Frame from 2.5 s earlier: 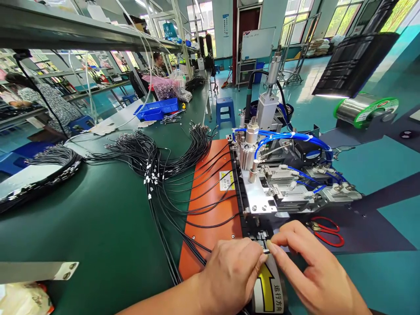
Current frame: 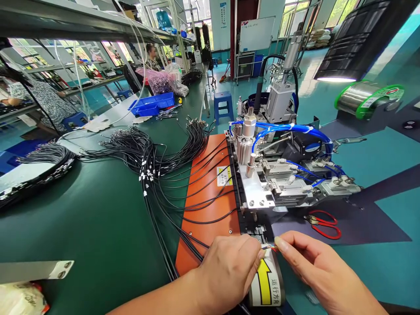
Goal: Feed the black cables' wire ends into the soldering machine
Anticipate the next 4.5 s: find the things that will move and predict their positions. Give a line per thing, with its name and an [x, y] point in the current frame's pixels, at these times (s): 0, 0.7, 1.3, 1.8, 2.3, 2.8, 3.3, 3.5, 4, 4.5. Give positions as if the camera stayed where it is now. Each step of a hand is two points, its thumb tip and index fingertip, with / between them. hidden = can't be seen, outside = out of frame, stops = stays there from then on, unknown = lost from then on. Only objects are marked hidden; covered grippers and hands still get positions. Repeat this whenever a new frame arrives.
black cable with stripped wire ends: [264, 247] [260, 241] [257, 229] stops
left hand: [261, 255]/[256, 263] [249, 246]/[258, 245] [243, 235]/[254, 234] [242, 235]/[253, 234] [242, 235]/[254, 233] [242, 234]/[253, 233] [241, 236]/[251, 237] [243, 238]/[251, 239] [245, 237]/[250, 236] [242, 238]/[254, 235]
right hand: [276, 241]/[274, 258] [275, 234]/[272, 244] [267, 224]/[267, 233] [268, 224]/[267, 233] [268, 224]/[267, 233] [268, 225]/[267, 235] [267, 224]/[265, 233] [269, 225]/[265, 231] [267, 232]/[269, 244] [270, 231]/[271, 241]

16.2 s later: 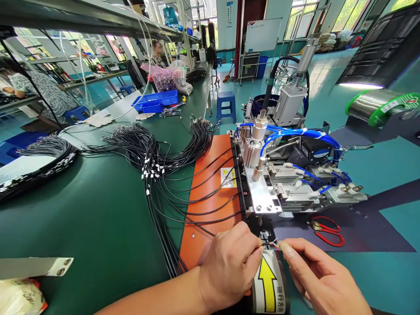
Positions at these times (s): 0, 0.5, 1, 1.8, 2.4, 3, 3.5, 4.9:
black cable with stripped wire ends: [266, 243] [267, 244] [264, 234] stops
left hand: [260, 248]/[261, 252] [261, 249]/[265, 250] [252, 240]/[265, 237] [252, 238]/[264, 236] [252, 238]/[263, 236] [250, 237]/[263, 237] [251, 238]/[262, 237] [251, 241]/[264, 238]
right hand: [280, 253]/[273, 245] [277, 241]/[272, 245] [275, 230]/[268, 231] [273, 229]/[268, 233] stops

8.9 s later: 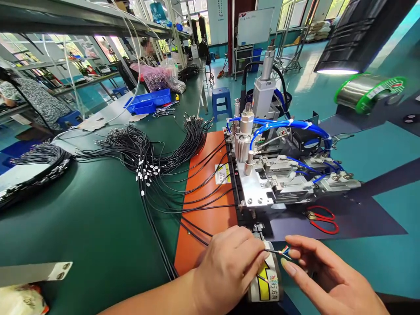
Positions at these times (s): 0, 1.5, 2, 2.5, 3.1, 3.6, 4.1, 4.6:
black cable with stripped wire ends: [273, 251] [266, 245] [266, 244] [266, 244] [265, 244] [266, 245] [265, 243] [265, 242]
left hand: [264, 253]/[265, 254] [260, 253]/[254, 267] [260, 253]/[254, 266] [260, 253]/[253, 266] [260, 252]/[254, 266] [258, 253]/[256, 264] [257, 250]/[257, 260] [258, 249]/[258, 257]
right hand: [288, 264]/[289, 242] [286, 259]/[281, 248] [286, 257]/[280, 244] [288, 258]/[281, 248] [279, 251]/[279, 254] [287, 241]/[281, 233] [279, 231]/[277, 242] [279, 232]/[279, 252]

